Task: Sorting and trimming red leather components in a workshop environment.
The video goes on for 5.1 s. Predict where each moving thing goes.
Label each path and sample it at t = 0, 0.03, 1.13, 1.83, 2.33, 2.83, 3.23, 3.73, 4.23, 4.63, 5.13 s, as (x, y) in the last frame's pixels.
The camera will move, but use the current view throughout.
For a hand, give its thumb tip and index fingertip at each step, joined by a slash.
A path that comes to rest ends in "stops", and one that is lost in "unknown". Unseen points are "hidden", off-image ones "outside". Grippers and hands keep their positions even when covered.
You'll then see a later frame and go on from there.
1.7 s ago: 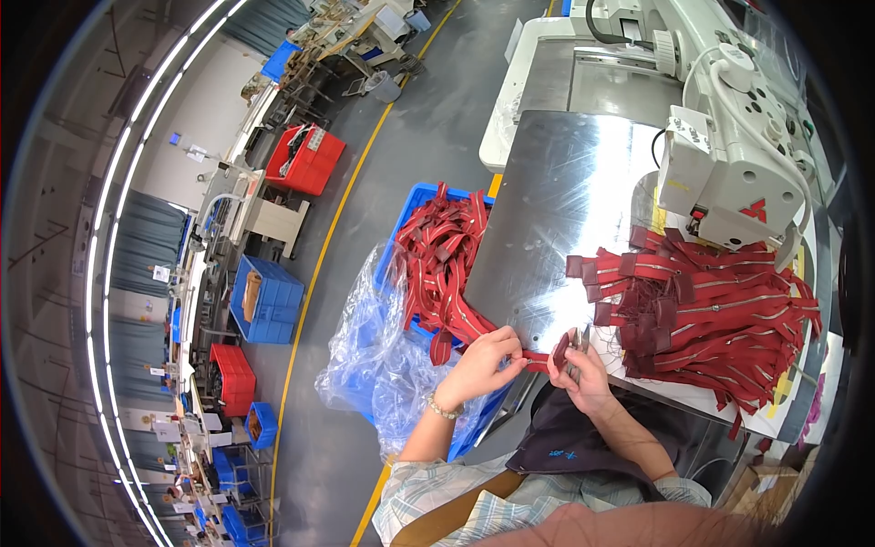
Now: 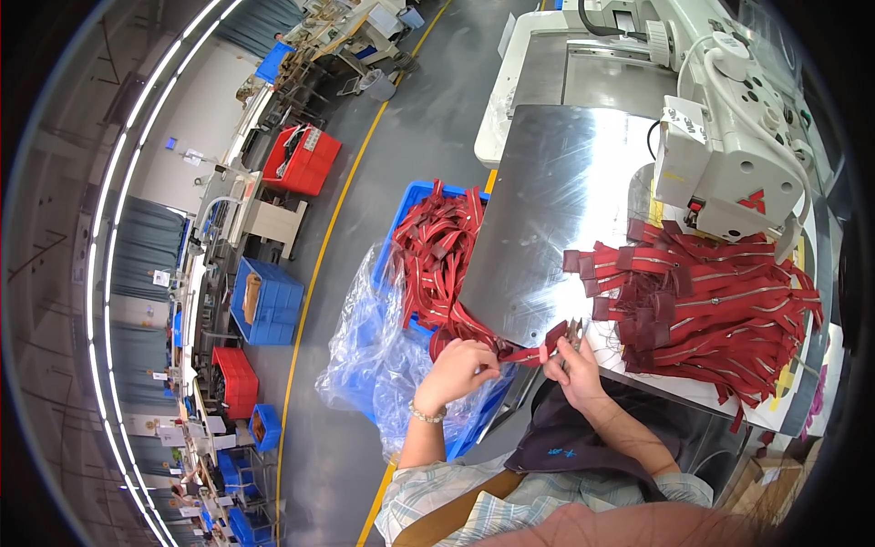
metal thread snips: (576, 332) (577, 334) (596, 338) (593, 343) (629, 395) (650, 434) (613, 405) (778, 373) (837, 319) (806, 278) (744, 305)
red zipper with leather tabs: (520, 356) (522, 355) (543, 356) (541, 364) (576, 416) (598, 429) (564, 397) (698, 318) (753, 306) (738, 276) (750, 295)
red zipper with leather tabs: hidden hidden hidden hidden (440, 335) (449, 355) (419, 323) (398, 287) (489, 277) (495, 287) (503, 304)
left hand: (502, 376)/(498, 373) (495, 372)/(491, 370) (532, 352)/(531, 349) (523, 363)/(520, 362) (509, 354)/(497, 347) (461, 377)/(459, 372) (406, 306)/(398, 307) (383, 222)/(371, 219) (526, 280)/(522, 282) (525, 285)/(526, 287) (539, 311)/(533, 311)
right hand: (560, 339)/(555, 330) (563, 339)/(558, 331) (583, 343)/(577, 341) (570, 347)/(571, 328) (616, 426)/(598, 396) (640, 455)/(618, 447) (605, 427)/(593, 425) (749, 379)/(756, 356) (818, 329)/(823, 321) (794, 285)/(802, 275) (662, 362)/(640, 352)

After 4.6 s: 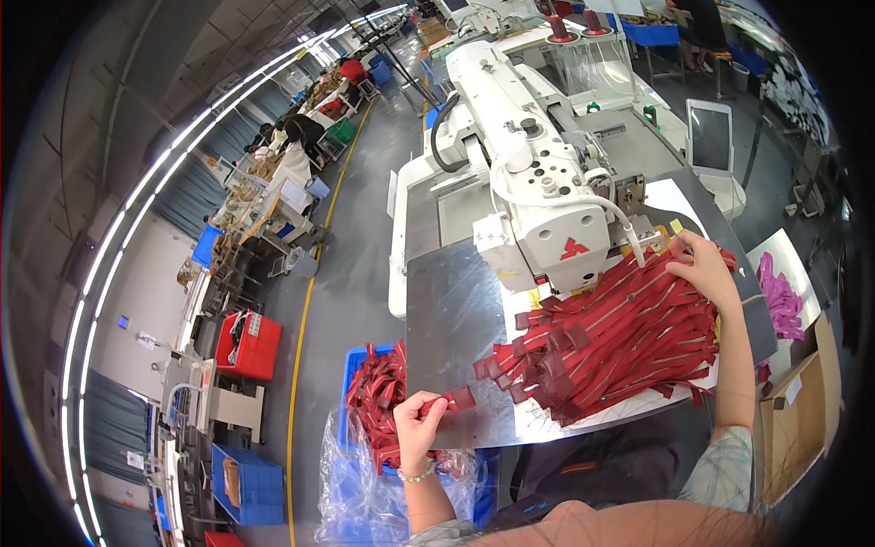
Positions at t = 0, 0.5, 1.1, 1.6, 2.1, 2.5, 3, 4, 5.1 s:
metal thread snips: (682, 250) (630, 318) (541, 403) (539, 401) (536, 401) (538, 403) (526, 416) (551, 411) (623, 414)
red zipper with leather tabs: (422, 410) (432, 422) (433, 425) (434, 425) (432, 426) (432, 430) (446, 430) (486, 414) (575, 440)
red zipper with leather tabs: hidden hidden hidden hidden hidden hidden hidden (420, 437) (424, 473)
left hand: (445, 401)/(447, 402) (463, 415)/(459, 417) (457, 418)/(456, 422) (460, 422)/(456, 424) (458, 423)/(455, 426) (457, 422)/(454, 423) (494, 428)/(487, 423) (481, 433)/(485, 437) (432, 470)/(428, 471)
right hand: (674, 265)/(678, 252) (574, 403)/(557, 406) (539, 391)/(516, 393) (536, 387)/(515, 389) (534, 387)/(511, 390) (533, 387)/(511, 391) (502, 427)/(499, 414) (520, 425)/(525, 406) (615, 441)/(605, 446)

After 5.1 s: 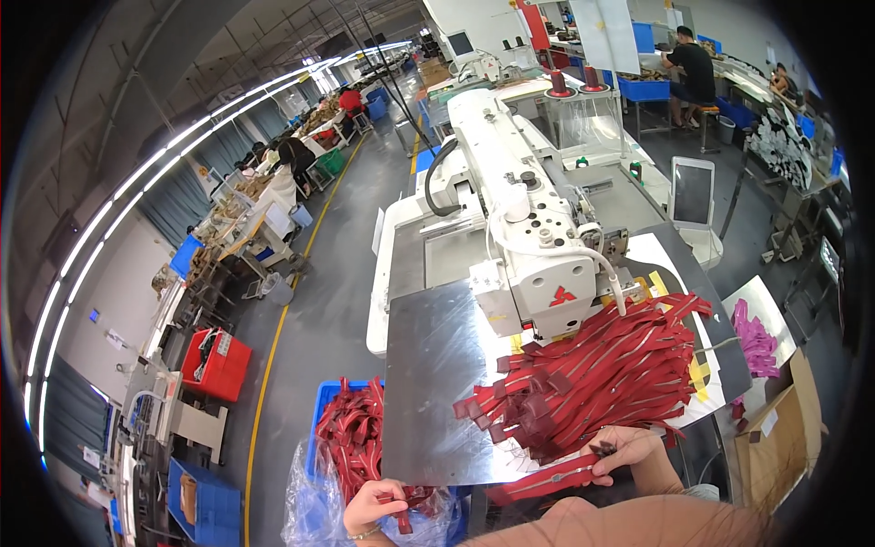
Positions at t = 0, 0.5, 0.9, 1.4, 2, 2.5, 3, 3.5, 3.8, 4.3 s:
metal thread snips: (602, 450) (645, 376) (668, 321) (661, 321) (532, 452) (529, 450) (507, 449) (514, 437) (509, 441) (488, 445)
red zipper with leather tabs: (554, 477) (556, 458) (603, 364) (598, 353) (601, 364) hidden hidden hidden hidden hidden
red zipper with leather tabs: (399, 509) (348, 498) (399, 472) (420, 464) (416, 468) (416, 468) (428, 470) (451, 471) (446, 468) (453, 474)
left hand: (407, 506)/(403, 507) (321, 493)/(324, 495) (414, 458)/(412, 463) (434, 447)/(434, 453) (430, 451)/(430, 460) (429, 452)/(429, 460) (443, 457)/(445, 461) (447, 474)/(439, 462) (433, 473)/(426, 473) (443, 473)/(446, 479)
right hand: (595, 474)/(585, 480) (602, 437)/(604, 436) (653, 344)/(659, 337) (646, 318)/(647, 314) (531, 436)/(515, 453) (526, 431)/(514, 447) (484, 463)/(485, 457) (491, 449)/(495, 444) (491, 442)/(495, 440) (477, 449)/(476, 447)

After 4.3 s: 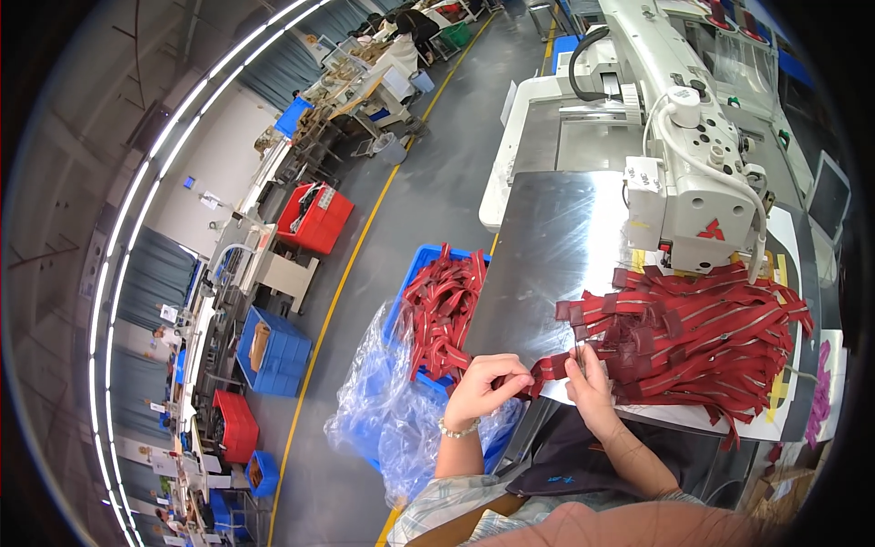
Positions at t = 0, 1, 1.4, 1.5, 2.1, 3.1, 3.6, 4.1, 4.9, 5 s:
metal thread snips: (580, 360) (547, 410) (563, 423) (569, 424) (774, 411) (657, 395) (597, 383) (596, 375) (569, 366) (567, 367)
red zipper with leather tabs: (535, 379) (531, 422) (538, 434) (541, 434) (695, 388) (716, 322) hidden hidden hidden hidden
red zipper with leather tabs: hidden (456, 379) (449, 376) (439, 379) (466, 348) (496, 336) (498, 339) (497, 342) (516, 372) (525, 375)
left hand: (527, 376)/(527, 382) (473, 364)/(470, 352) (402, 348)/(401, 341) (389, 346)/(393, 341) (471, 335)/(476, 319) (514, 331)/(515, 334) (512, 331)/(513, 336) (512, 335)/(512, 339) (540, 375)/(529, 338) (546, 385)/(539, 337)
right hand: (568, 360)/(567, 357) (532, 427)/(529, 421) (548, 435)/(545, 440) (552, 438)/(551, 442) (748, 418)/(759, 395) (707, 361)/(679, 367) (605, 364)/(586, 377) (602, 359)/(588, 374) (549, 379)/(550, 369) (549, 375)/(551, 366)

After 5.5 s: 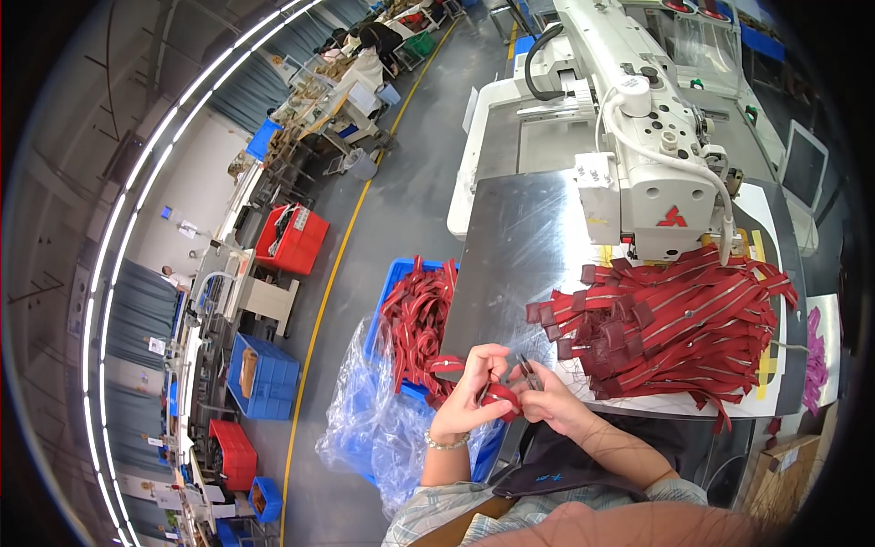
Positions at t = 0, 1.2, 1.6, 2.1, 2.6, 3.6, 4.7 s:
metal thread snips: (529, 373) (621, 420) (601, 419) (633, 396) (772, 308) (632, 397) (569, 373)
red zipper with leather tabs: (495, 395) (579, 415) (560, 431) (569, 412) (695, 312) (682, 312) (682, 312)
red zipper with leather tabs: hidden (440, 406) (422, 364) (381, 354) (459, 366) (478, 373) (488, 374)
left hand: (514, 405)/(505, 351) (475, 375)/(472, 365) (423, 350)/(412, 346) (339, 331)/(350, 322) (471, 354)/(476, 347) (487, 351)/(489, 363) (492, 356)/(494, 364)
right hand: (519, 389)/(516, 378) (604, 439)/(592, 435) (589, 439)/(574, 435) (620, 417)/(597, 404) (747, 327)/(745, 313) (645, 368)/(613, 382) (568, 353)/(549, 367)

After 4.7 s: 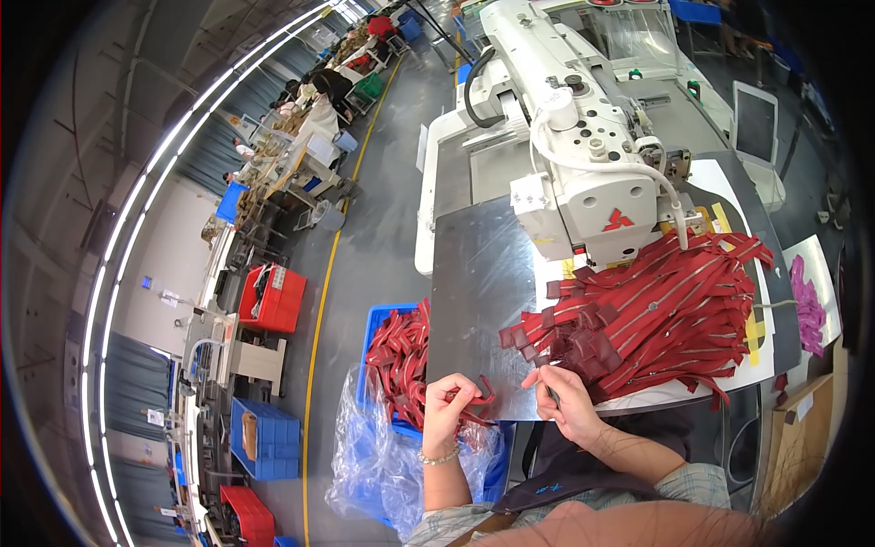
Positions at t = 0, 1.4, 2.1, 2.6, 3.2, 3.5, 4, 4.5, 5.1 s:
metal thread snips: (550, 388) (537, 418) (521, 433) (700, 331) (712, 245) (730, 272) (559, 386) (552, 377) (553, 376)
red zipper with leather tabs: (472, 403) (521, 428) (494, 445) (636, 353) (655, 304) stops
red zipper with leather tabs: hidden (439, 405) (392, 414) (405, 372) (477, 360) (470, 361) (464, 365) stops
left hand: (473, 386)/(476, 393) (431, 376)/(428, 375) (339, 401)/(344, 395) (392, 351)/(390, 346) (494, 360)/(496, 358) (482, 363)/(485, 367) (475, 364)/(480, 368) stops
right hand: (545, 370)/(528, 386) (519, 440)/(516, 442) (511, 454)/(507, 456) (674, 363)/(664, 331) (699, 271)/(706, 253) (711, 266)/(712, 263) (560, 371)/(537, 390) (553, 354)/(529, 371) (550, 353)/(530, 370)

